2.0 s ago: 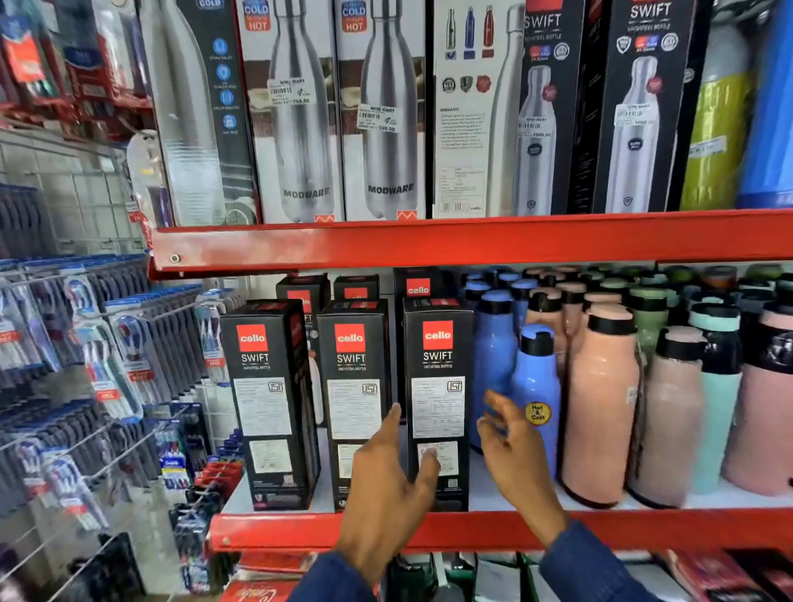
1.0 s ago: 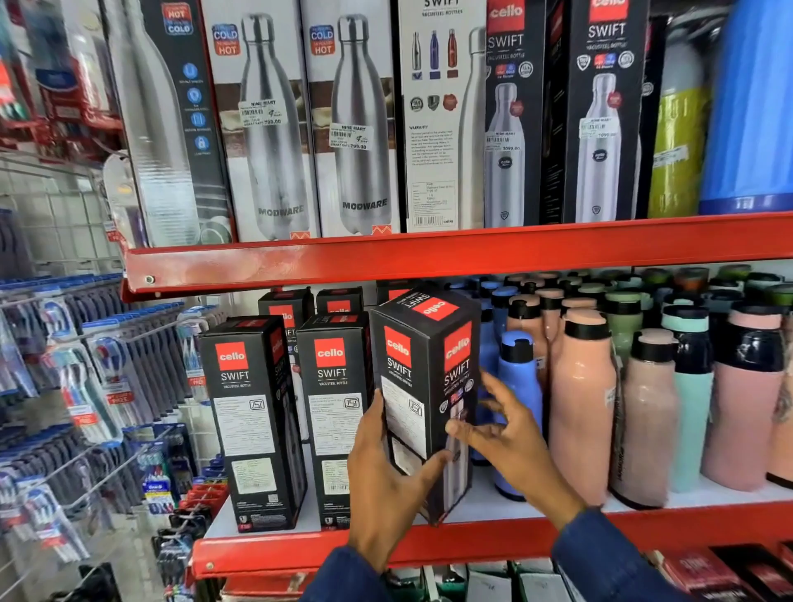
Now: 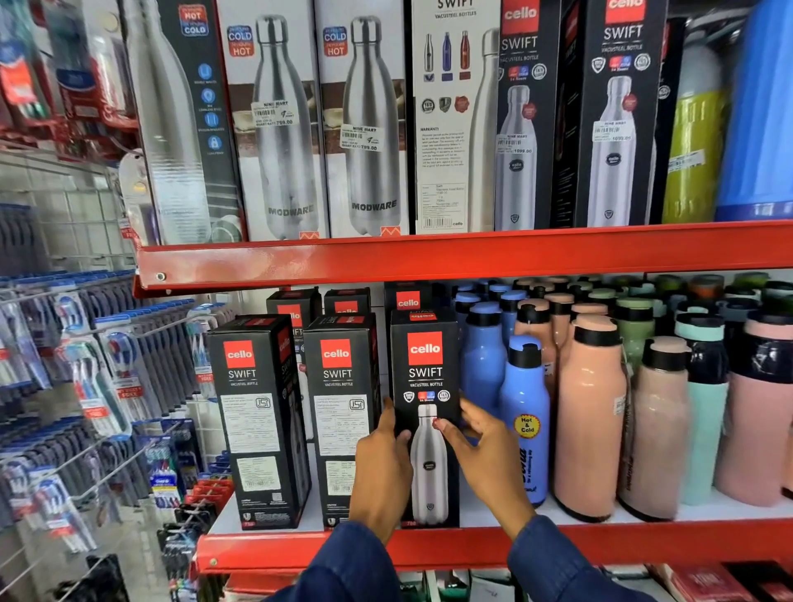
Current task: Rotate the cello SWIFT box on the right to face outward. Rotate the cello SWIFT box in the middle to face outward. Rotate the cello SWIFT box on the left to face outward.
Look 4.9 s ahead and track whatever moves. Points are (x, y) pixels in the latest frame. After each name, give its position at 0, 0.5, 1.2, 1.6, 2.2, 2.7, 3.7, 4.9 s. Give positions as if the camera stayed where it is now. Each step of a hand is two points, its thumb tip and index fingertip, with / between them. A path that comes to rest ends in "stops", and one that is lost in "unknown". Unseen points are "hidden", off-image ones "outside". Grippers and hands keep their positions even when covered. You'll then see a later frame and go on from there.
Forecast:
black cello SWIFT box: (343, 420) (343, 420) (343, 420) (333, 416) (309, 405) (346, 406) (349, 418) (349, 418)
black cello SWIFT box: (260, 422) (260, 422) (260, 422) (260, 422) (260, 422) (260, 422) (260, 422) (263, 402)
left hand: (404, 430)/(396, 392) (397, 441)/(396, 410) (331, 453)/(315, 424) (362, 460)/(323, 404) (316, 465)/(278, 386) (321, 450)/(314, 392) (288, 469)/(291, 440) (233, 446)/(235, 387)
right hand: (439, 423)/(448, 389) (442, 438)/(456, 397) (392, 448)/(389, 414) (372, 438)/(367, 404) (348, 439)/(367, 385) (358, 447)/(359, 411) (369, 455)/(376, 432) (270, 435)/(284, 405)

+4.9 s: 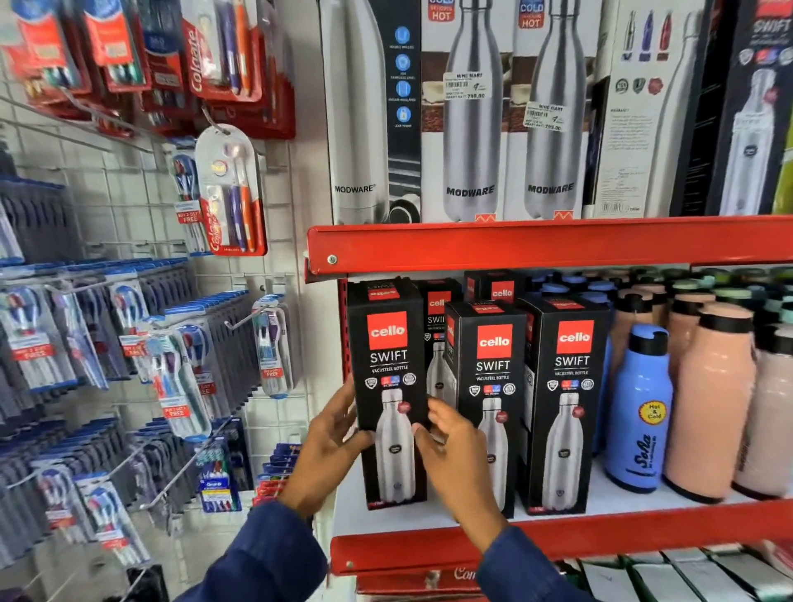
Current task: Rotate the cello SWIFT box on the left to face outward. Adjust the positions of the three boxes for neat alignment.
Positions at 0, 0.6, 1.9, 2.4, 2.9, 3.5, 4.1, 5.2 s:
black cello SWIFT box: (564, 405) (564, 405) (564, 405) (564, 405) (564, 405) (564, 405) (564, 405) (540, 403)
black cello SWIFT box: (486, 407) (486, 407) (486, 407) (486, 407) (485, 410) (478, 412) (478, 413) (465, 413)
black cello SWIFT box: (390, 395) (397, 414) stops
left hand: (369, 441)/(363, 379) (381, 445)/(363, 397) (383, 508)/(360, 466) (441, 505)/(452, 491) (487, 507)/(444, 465) (477, 508)/(444, 466) (479, 512)/(440, 474) (563, 501)/(525, 455)
right hand: (419, 429)/(423, 397) (425, 446)/(431, 418) (427, 509)/(418, 511) (516, 507)/(514, 488) (523, 507)/(527, 473) (522, 516)/(517, 474) (529, 513)/(524, 483) (606, 504)/(589, 469)

